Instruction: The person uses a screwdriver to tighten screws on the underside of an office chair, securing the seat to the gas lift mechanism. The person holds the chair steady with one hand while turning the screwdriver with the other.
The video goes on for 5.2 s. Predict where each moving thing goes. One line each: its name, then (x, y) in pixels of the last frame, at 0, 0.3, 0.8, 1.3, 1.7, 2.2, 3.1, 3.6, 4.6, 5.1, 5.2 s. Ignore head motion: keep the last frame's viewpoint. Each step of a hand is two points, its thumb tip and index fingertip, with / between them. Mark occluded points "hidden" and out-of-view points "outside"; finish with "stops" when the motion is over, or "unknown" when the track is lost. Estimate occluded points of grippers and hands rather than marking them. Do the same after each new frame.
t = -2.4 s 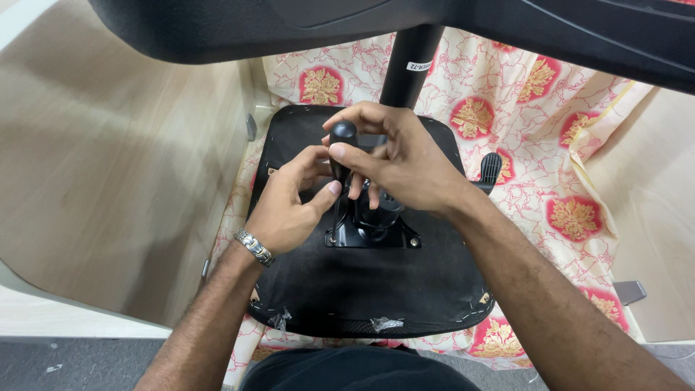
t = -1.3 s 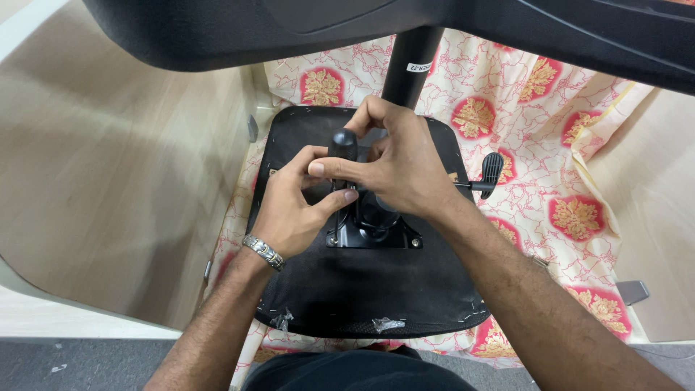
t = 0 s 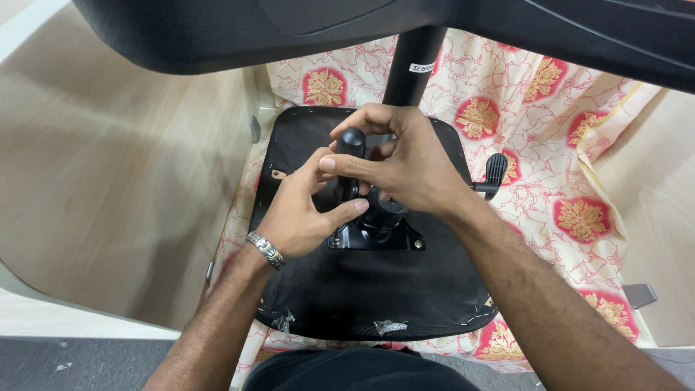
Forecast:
black-handled screwdriver: (346, 185) (339, 174) (337, 175) (334, 177) (335, 181) (333, 184) (329, 188) (332, 183) (329, 167) (327, 157) (329, 158)
left hand: (359, 205)/(347, 161) (349, 192)/(350, 158) (349, 192)/(338, 170) (341, 190)/(351, 166) (348, 193)/(338, 178) (333, 189)/(338, 179) (335, 193)/(335, 188) (347, 190)/(346, 171) (349, 169)/(357, 172) (360, 179)/(356, 174) (362, 182)/(357, 169)
right hand: (326, 162)/(335, 143) (336, 154)/(326, 127) (339, 159)/(333, 129) (325, 157)/(340, 135) (333, 168)/(334, 139) (318, 167)/(345, 142) (315, 172)/(335, 145) (326, 171)/(321, 140) (328, 158)/(316, 117) (325, 179)/(326, 141) (321, 179)/(329, 146)

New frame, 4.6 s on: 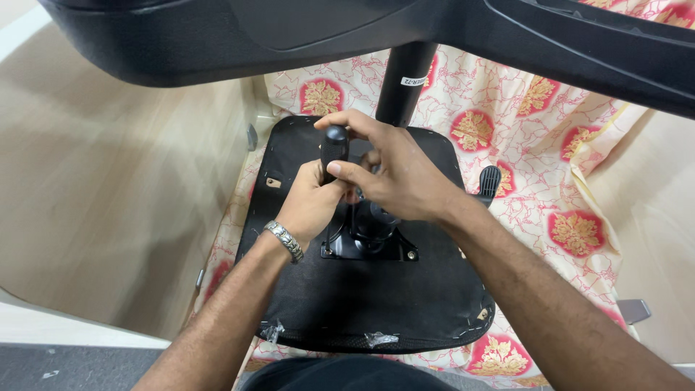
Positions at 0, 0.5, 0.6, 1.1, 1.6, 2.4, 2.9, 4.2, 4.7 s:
black-handled screwdriver: (330, 176) (328, 167) (330, 168) (348, 186) (331, 192) (356, 193) (352, 207) (351, 210) (358, 201)
left hand: (350, 178)/(358, 182) (360, 189)/(357, 183) (362, 191)/(358, 179) (354, 227)/(351, 194) (332, 289)/(312, 229) (331, 288)/(313, 229) (330, 288)/(313, 229) (331, 277)/(330, 238) (330, 275)/(327, 237)
right hand: (329, 168)/(318, 129) (325, 188)/(328, 151) (321, 188)/(330, 157) (352, 179)/(343, 139) (329, 210)/(340, 183) (355, 206)/(349, 178) (343, 205)/(377, 166) (347, 203)/(364, 175) (365, 208)/(371, 190)

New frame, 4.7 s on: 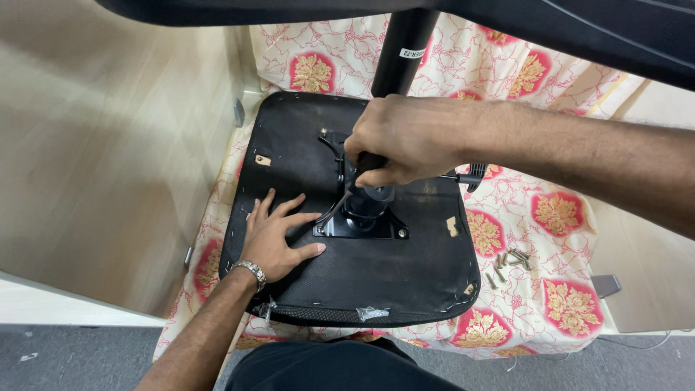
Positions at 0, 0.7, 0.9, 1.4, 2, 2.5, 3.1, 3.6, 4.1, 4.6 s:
black-handled screwdriver: (356, 177) (355, 181) (373, 178) (365, 174) (335, 202) (339, 193) (340, 181) (328, 207) (332, 197) (348, 194)
right hand: (364, 184)/(370, 167) (359, 182)/(383, 158) (376, 179)/(400, 157) (368, 187)/(358, 160) (331, 181)/(341, 170) (338, 187)/(346, 153) (347, 182)/(349, 160) (334, 188)/(325, 166) (340, 180)/(354, 177) (351, 194)/(385, 182)

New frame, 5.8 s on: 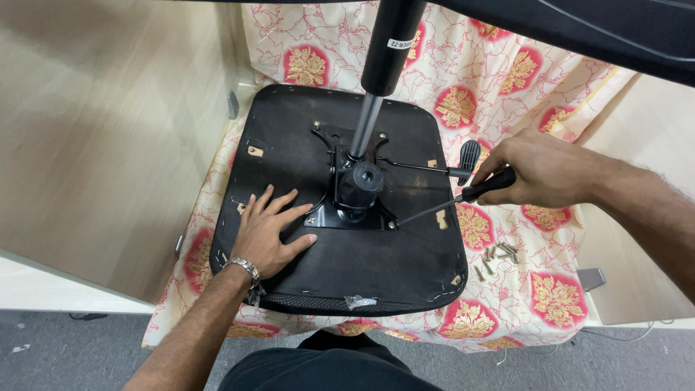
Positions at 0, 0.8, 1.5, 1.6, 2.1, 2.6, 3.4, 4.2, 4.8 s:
black-handled screwdriver: (469, 193) (467, 191) (458, 183) (461, 183) (470, 196) (473, 192) (467, 195) (475, 202) (468, 201)
right hand: (476, 203)/(472, 185) (475, 199)/(467, 179) (455, 186)/(480, 183) (461, 191)/(470, 181) (471, 204)/(483, 193) (482, 196)/(498, 193) (475, 198)/(488, 199) (494, 211)/(498, 201) (481, 216)/(494, 201)

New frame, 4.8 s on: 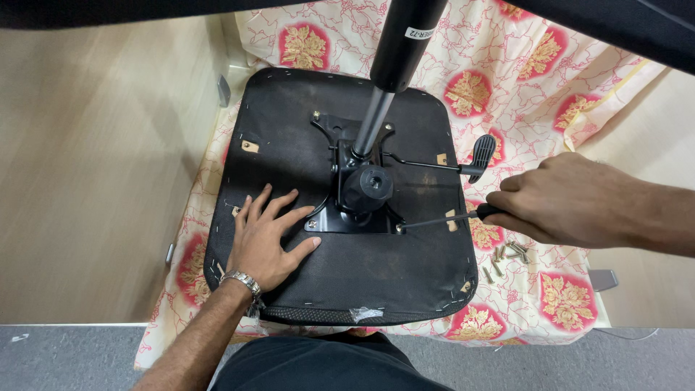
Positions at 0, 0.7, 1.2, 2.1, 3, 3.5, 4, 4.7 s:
right hand: (496, 230)/(511, 212) (511, 223)/(521, 210) (501, 220)/(496, 204) (513, 207)/(494, 189) (503, 203)/(524, 214) (506, 223)/(508, 200) (502, 215)/(544, 230) (511, 209)/(510, 204)

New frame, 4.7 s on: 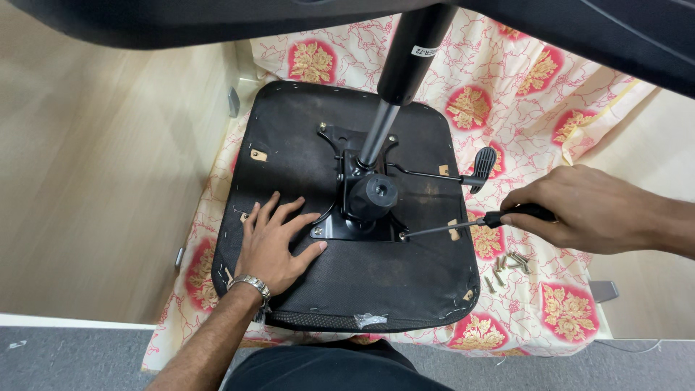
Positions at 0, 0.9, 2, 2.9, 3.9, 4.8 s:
right hand: (511, 222)/(510, 216) (494, 216)/(508, 205) (512, 199)/(529, 207) (515, 211)/(556, 235) (510, 215)/(518, 198) (511, 224)/(526, 218)

